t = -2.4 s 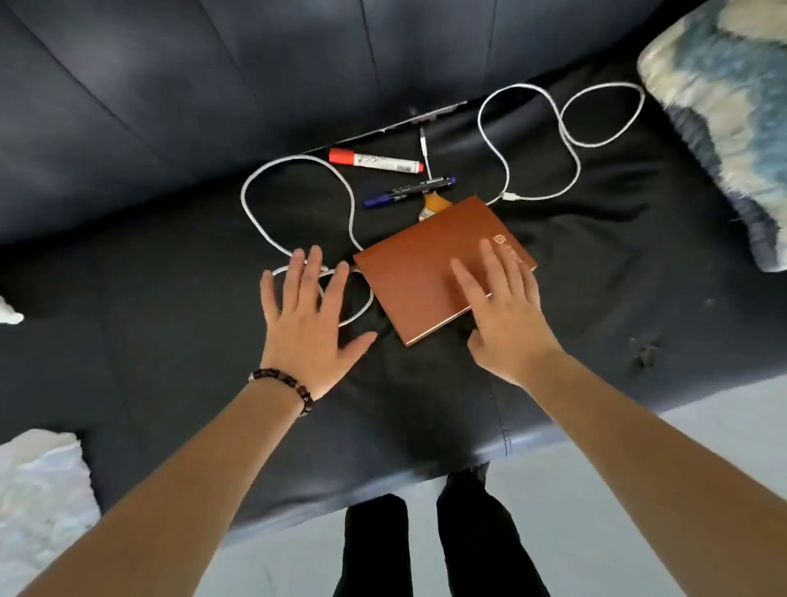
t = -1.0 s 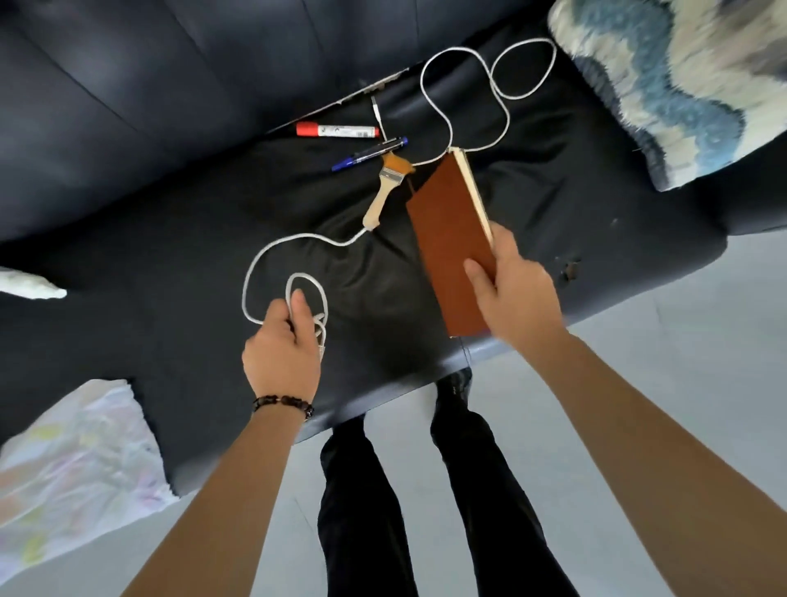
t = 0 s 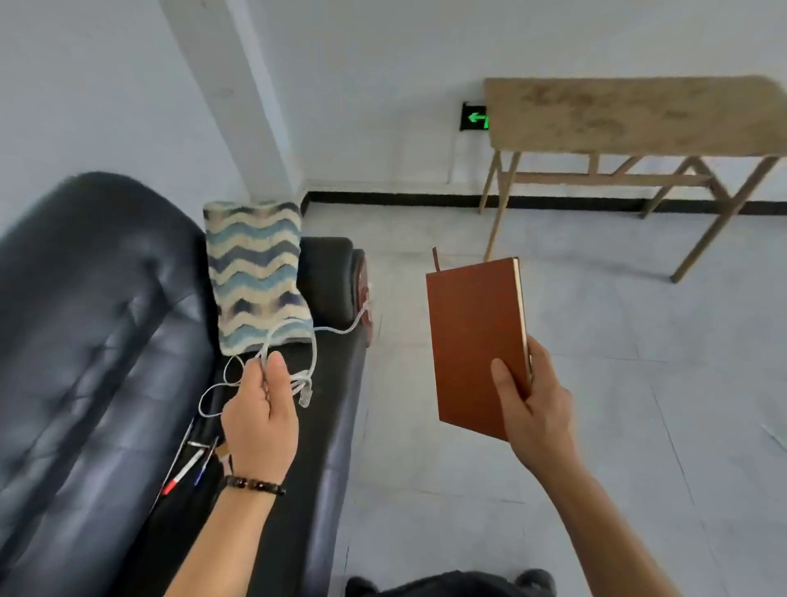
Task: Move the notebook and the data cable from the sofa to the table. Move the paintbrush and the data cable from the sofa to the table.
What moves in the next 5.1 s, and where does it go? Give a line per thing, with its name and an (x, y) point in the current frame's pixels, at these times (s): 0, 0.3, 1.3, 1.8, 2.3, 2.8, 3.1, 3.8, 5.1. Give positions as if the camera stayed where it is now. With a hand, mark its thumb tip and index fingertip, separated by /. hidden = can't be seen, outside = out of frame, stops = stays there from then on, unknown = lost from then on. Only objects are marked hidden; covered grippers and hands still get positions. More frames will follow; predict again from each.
brown notebook: (477, 347) (778, 332) outside outside outside outside outside outside outside
white data cable: (299, 351) (610, 273) outside outside outside outside outside (769, 50) outside
left hand: (276, 354)/(278, 391) (567, 272)/(543, 301) outside outside outside outside/(781, 51) (786, 52)/(771, 61) (763, 79)/(738, 81) outside
right hand: (501, 361)/(512, 335) outside outside outside outside outside (780, 88)/(785, 78) (780, 93)/outside outside

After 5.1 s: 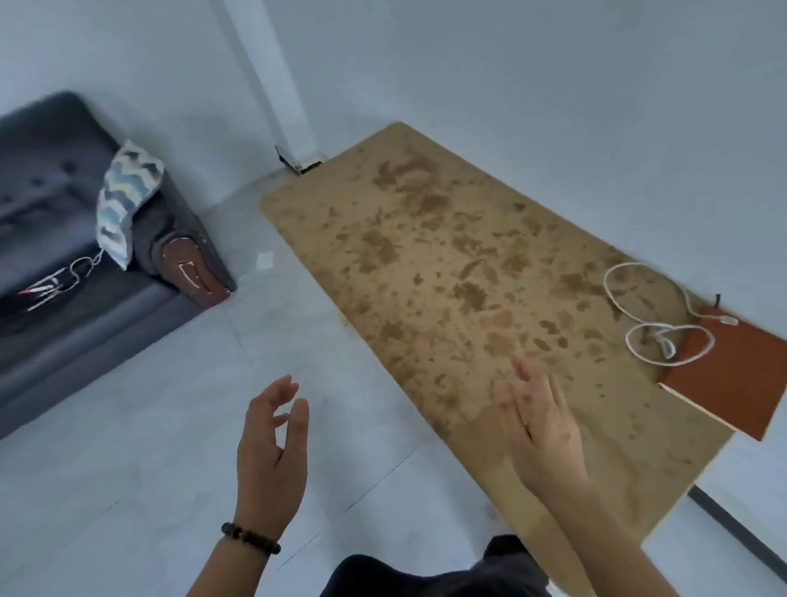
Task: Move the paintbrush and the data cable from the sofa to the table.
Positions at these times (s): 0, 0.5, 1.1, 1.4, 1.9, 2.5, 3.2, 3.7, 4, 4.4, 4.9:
white data cable: (81, 267) (81, 267) (81, 267) (81, 267) (81, 267) (81, 267) (81, 267) (46, 263) outside outside outside
wooden paintbrush with orange bristles: (44, 299) (44, 299) (44, 299) (44, 299) (44, 299) (44, 299) (52, 301) (2, 300) outside outside outside
left hand: (301, 397)/(295, 380) outside outside outside outside outside (46, 305)/(45, 306) outside outside outside outside
right hand: (502, 387)/(511, 362) (91, 468)/(112, 424) outside outside outside outside (75, 286)/(89, 275) (53, 269)/(50, 268) (4, 244)/(5, 244) outside outside

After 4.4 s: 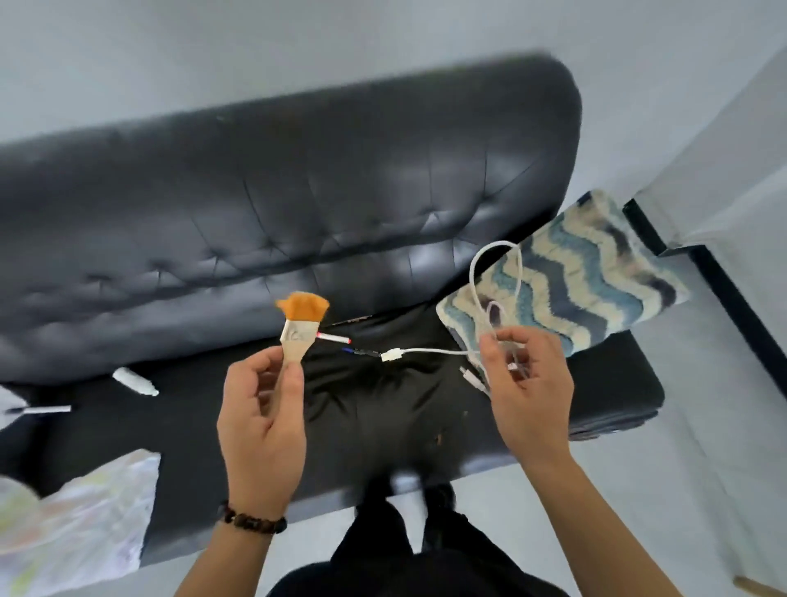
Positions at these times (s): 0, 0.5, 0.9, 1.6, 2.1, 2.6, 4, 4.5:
white data cable: (489, 314) outside hidden hidden hidden hidden hidden hidden
wooden paintbrush with orange bristles: (296, 338) (478, 443) outside hidden hidden hidden hidden hidden
left hand: (295, 364)/(285, 354) (452, 446)/(461, 439) outside unknown
right hand: (487, 335)/(491, 340) outside unknown

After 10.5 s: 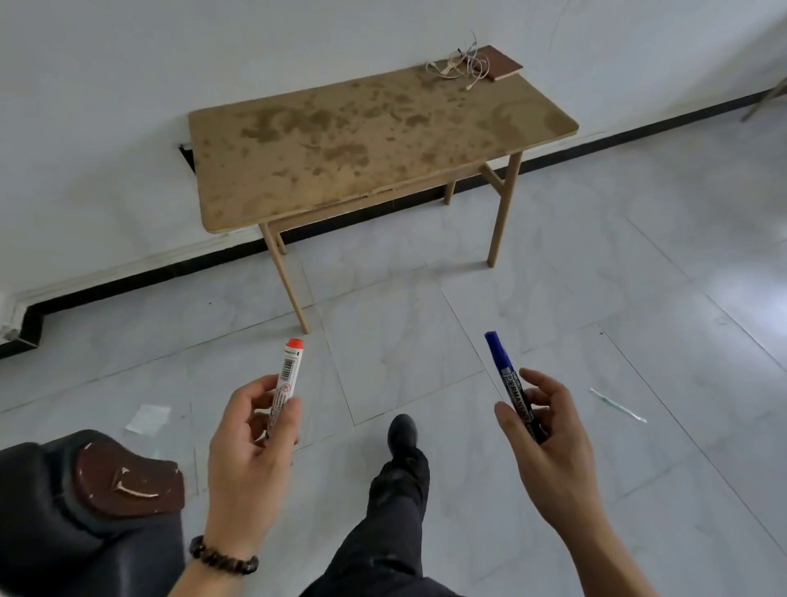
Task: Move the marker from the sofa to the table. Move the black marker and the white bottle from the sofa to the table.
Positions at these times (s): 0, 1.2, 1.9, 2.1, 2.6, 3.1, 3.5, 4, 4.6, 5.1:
red-capped white marker: (284, 389) outside (462, 66) (457, 68) (457, 66) (461, 64) (461, 64) hidden hidden hidden
blue marker: (514, 386) outside (497, 57) (484, 56) (480, 58) (487, 51) (487, 51) hidden hidden hidden
left hand: (300, 403)/(290, 387) outside (467, 71)/(462, 67) (460, 73)/(455, 74) (461, 64)/(455, 71) outside/(462, 11) (523, 6)/(512, 9) (630, 140)/(632, 133) (596, 381)/(596, 397) outside
right hand: (500, 408)/(516, 376) (537, 6)/outside (499, 60)/(497, 61) (487, 60)/(488, 61) (486, 60)/(481, 59) outside (550, 2)/(539, 2) (554, 84)/(541, 76) (486, 277)/(461, 276) outside

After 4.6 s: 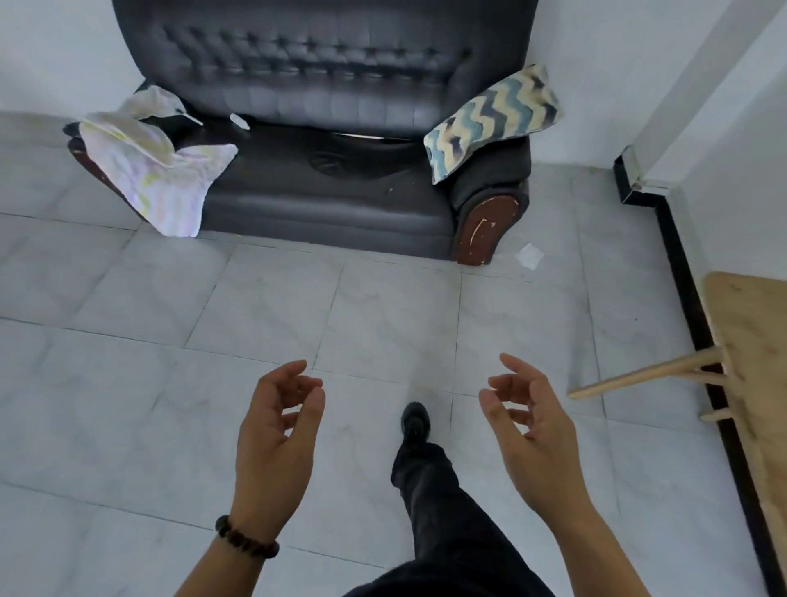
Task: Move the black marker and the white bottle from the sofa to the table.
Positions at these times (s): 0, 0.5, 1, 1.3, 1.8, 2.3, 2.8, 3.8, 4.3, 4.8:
black-capped white marker: (192, 118) (192, 118) (192, 118) (192, 118) (192, 118) (192, 118) (190, 118) outside outside (40, 19)
small white bottle: (240, 122) (240, 122) (240, 122) (240, 122) (240, 122) (240, 122) (238, 121) outside outside outside
left hand: (318, 392)/(308, 368) (242, 141)/(229, 125) (172, 35)/(163, 23) (155, 22)/(147, 9) outside (169, 83)/(170, 78) (205, 118)/(197, 115) outside outside (47, 35)/(49, 27)
right hand: (485, 398)/(496, 362) (358, 125)/(361, 101) (264, 38)/(265, 22) (228, 25)/(231, 10) outside (202, 82)/(206, 76) (236, 127)/(242, 118) outside outside outside

